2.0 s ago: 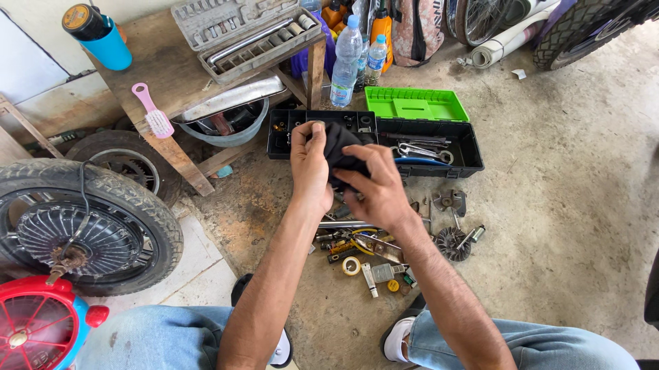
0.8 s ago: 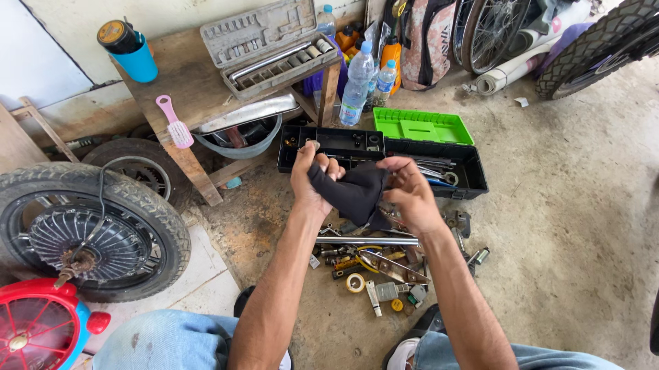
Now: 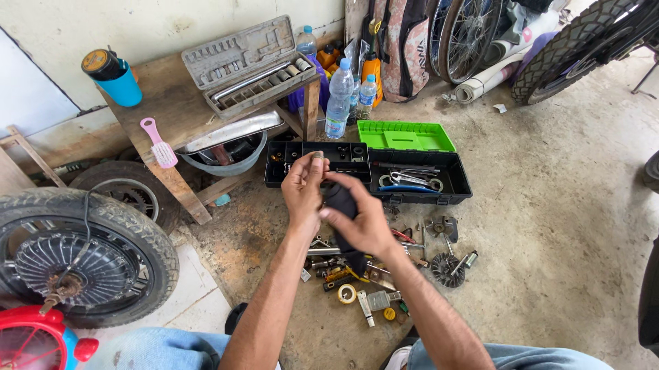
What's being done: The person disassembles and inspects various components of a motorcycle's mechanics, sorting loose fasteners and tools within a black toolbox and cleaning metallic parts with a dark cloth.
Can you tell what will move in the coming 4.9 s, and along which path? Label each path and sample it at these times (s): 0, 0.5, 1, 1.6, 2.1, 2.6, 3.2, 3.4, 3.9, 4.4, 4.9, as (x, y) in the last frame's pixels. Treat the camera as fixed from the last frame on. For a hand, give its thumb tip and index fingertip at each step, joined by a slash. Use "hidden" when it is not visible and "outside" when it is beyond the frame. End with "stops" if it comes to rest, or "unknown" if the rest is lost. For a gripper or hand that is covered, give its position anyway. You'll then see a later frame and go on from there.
dark cloth: (342, 214) (368, 186) (391, 176) (368, 196) (385, 175) (405, 177) (379, 184) (387, 179) (388, 183) (388, 177) (392, 181)
small metal socket: hidden hidden (375, 193) hidden hidden (354, 178) (352, 174) (351, 173) (349, 170) (355, 172) (361, 174)
left hand: (319, 162)/(320, 156) (349, 172)/(355, 169) (371, 189)/(379, 186) (353, 178)/(358, 172) (374, 202)/(380, 187) (352, 182)/(353, 170) (363, 193)/(364, 190) (383, 213)/(383, 212) (346, 171)/(350, 164) (375, 192)/(377, 188) (357, 176)/(358, 162)
right hand: (320, 215)/(330, 175) (368, 180)/(379, 155) (395, 155)/(399, 139) (366, 186)/(375, 168) (385, 162)/(389, 149) (414, 154)/(407, 145) (376, 172)/(384, 157) (384, 165)/(390, 151) (394, 165)/(389, 156) (391, 161)/(397, 151) (403, 157)/(393, 157)

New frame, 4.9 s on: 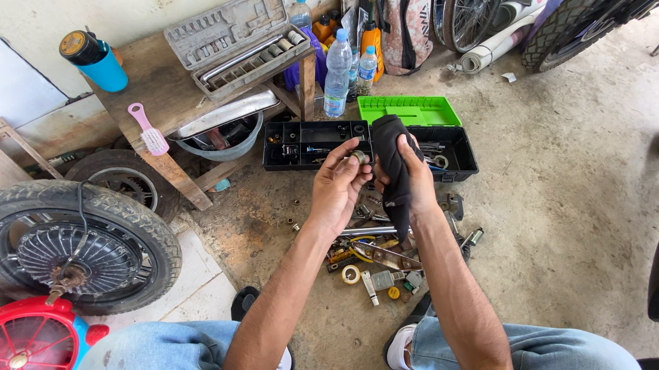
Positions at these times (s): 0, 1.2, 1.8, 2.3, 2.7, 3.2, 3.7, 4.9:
dark cloth: (392, 164) (395, 165) (373, 170) (397, 153) (381, 162) (375, 170) (382, 166) (378, 174)
left hand: (355, 160)/(356, 145) (363, 164)/(367, 150) (345, 156)/(343, 146) (366, 170)/(366, 153) (363, 166)/(364, 155) (351, 162)/(353, 152) (362, 166)/(363, 152) (359, 169)/(363, 170)
right hand: (404, 139)/(393, 138) (406, 134)/(377, 151) (369, 165)/(386, 144) (396, 144)/(410, 126) (373, 157)/(391, 137) (365, 163)/(381, 143) (376, 155)/(391, 137) (372, 169)/(381, 148)

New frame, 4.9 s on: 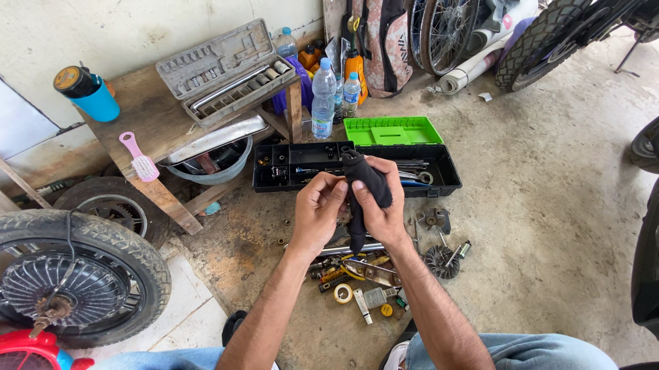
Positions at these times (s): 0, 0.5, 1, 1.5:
dark cloth: (364, 188) (363, 189) (361, 192) (369, 232)
small metal socket: hidden hidden (351, 182) (333, 181)
left hand: (345, 184)/(349, 185) (350, 186)/(347, 189) (354, 187)/(345, 178) (339, 186)/(329, 178)
right hand: (358, 184)/(365, 163) (361, 179)/(364, 164) (360, 175)/(357, 170) (365, 216)/(373, 208)

